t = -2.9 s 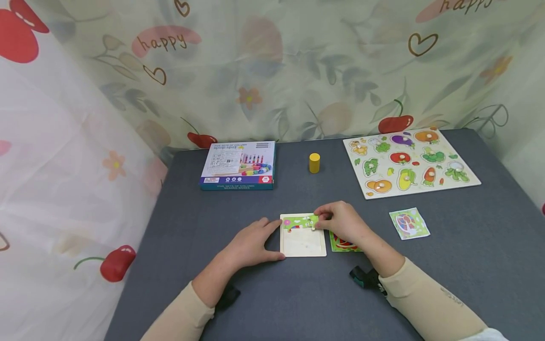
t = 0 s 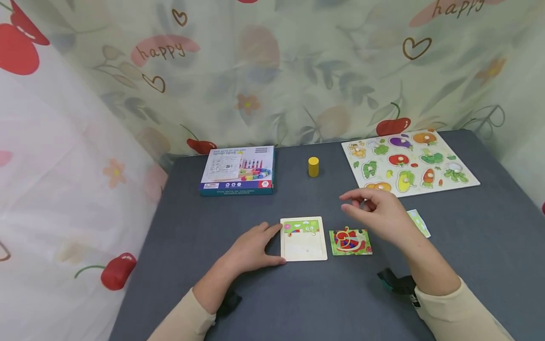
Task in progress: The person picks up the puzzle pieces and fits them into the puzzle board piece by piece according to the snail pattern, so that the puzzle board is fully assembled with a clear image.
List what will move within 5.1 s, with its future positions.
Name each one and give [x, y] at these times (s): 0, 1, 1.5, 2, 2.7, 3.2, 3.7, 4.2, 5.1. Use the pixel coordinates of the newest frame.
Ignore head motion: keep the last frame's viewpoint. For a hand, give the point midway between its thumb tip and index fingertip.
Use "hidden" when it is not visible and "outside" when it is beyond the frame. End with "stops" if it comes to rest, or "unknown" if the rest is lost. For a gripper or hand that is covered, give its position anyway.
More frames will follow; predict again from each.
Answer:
right hand: [338, 204] [340, 230] [337, 233] [337, 233] [336, 237] [337, 237] [335, 243] [336, 238] [336, 234]

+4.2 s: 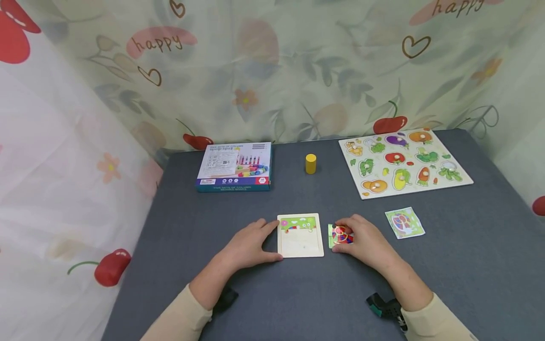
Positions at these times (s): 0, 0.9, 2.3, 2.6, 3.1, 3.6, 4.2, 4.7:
green and red edge puzzle piece: [336, 230] [336, 231] [347, 213] [344, 206] [328, 203] [305, 217] [290, 226] [288, 231]
right hand: [332, 235] [333, 231] [344, 214] [343, 208] [327, 206] [304, 216] [289, 225] [286, 229]

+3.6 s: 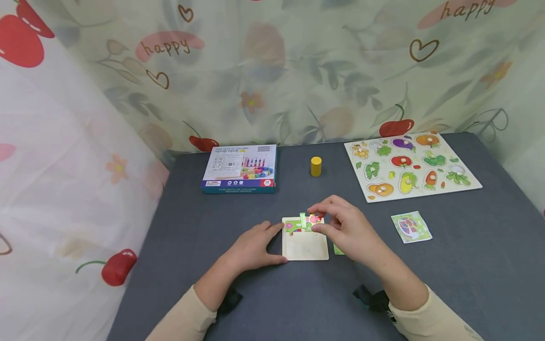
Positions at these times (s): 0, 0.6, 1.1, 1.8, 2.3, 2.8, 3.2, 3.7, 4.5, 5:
green and red edge puzzle piece: [310, 220] [295, 229] [293, 234] stops
right hand: [309, 219] [294, 228] [291, 232] [293, 234] [292, 235] [292, 236] [292, 235] [293, 230] [318, 215] [337, 208]

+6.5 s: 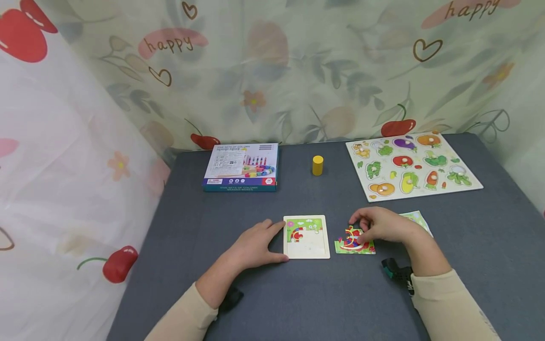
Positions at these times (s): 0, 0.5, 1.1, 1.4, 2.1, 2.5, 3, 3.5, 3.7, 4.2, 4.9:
red and blue center puzzle piece: [353, 234] [352, 234] [351, 233] [351, 233] [349, 223] [349, 214] [333, 219] [314, 223] [308, 226] [304, 230] [306, 234]
right hand: [350, 231] [349, 232] [347, 232] [347, 232] [348, 221] [349, 214] [334, 217] [314, 221] [309, 223] [304, 226] [305, 231]

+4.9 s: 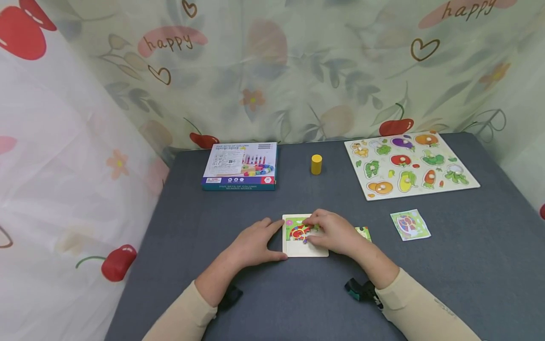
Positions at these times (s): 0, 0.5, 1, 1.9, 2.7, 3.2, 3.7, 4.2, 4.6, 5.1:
right hand: [304, 229] [305, 231] [304, 232] [304, 232] [322, 221] [345, 210] [361, 219] [363, 227] stops

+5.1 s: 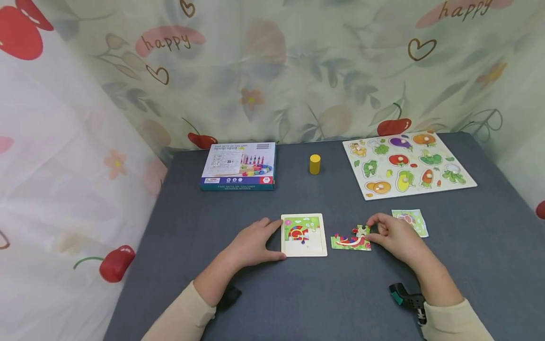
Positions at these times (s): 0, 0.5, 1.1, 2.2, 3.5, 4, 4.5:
green and white edge puzzle piece: [363, 231] [363, 230] [362, 229] [362, 224] [351, 202] [326, 216] [316, 227]
right hand: [362, 229] [361, 231] [362, 233] [360, 223] [352, 206] [327, 218] [314, 227]

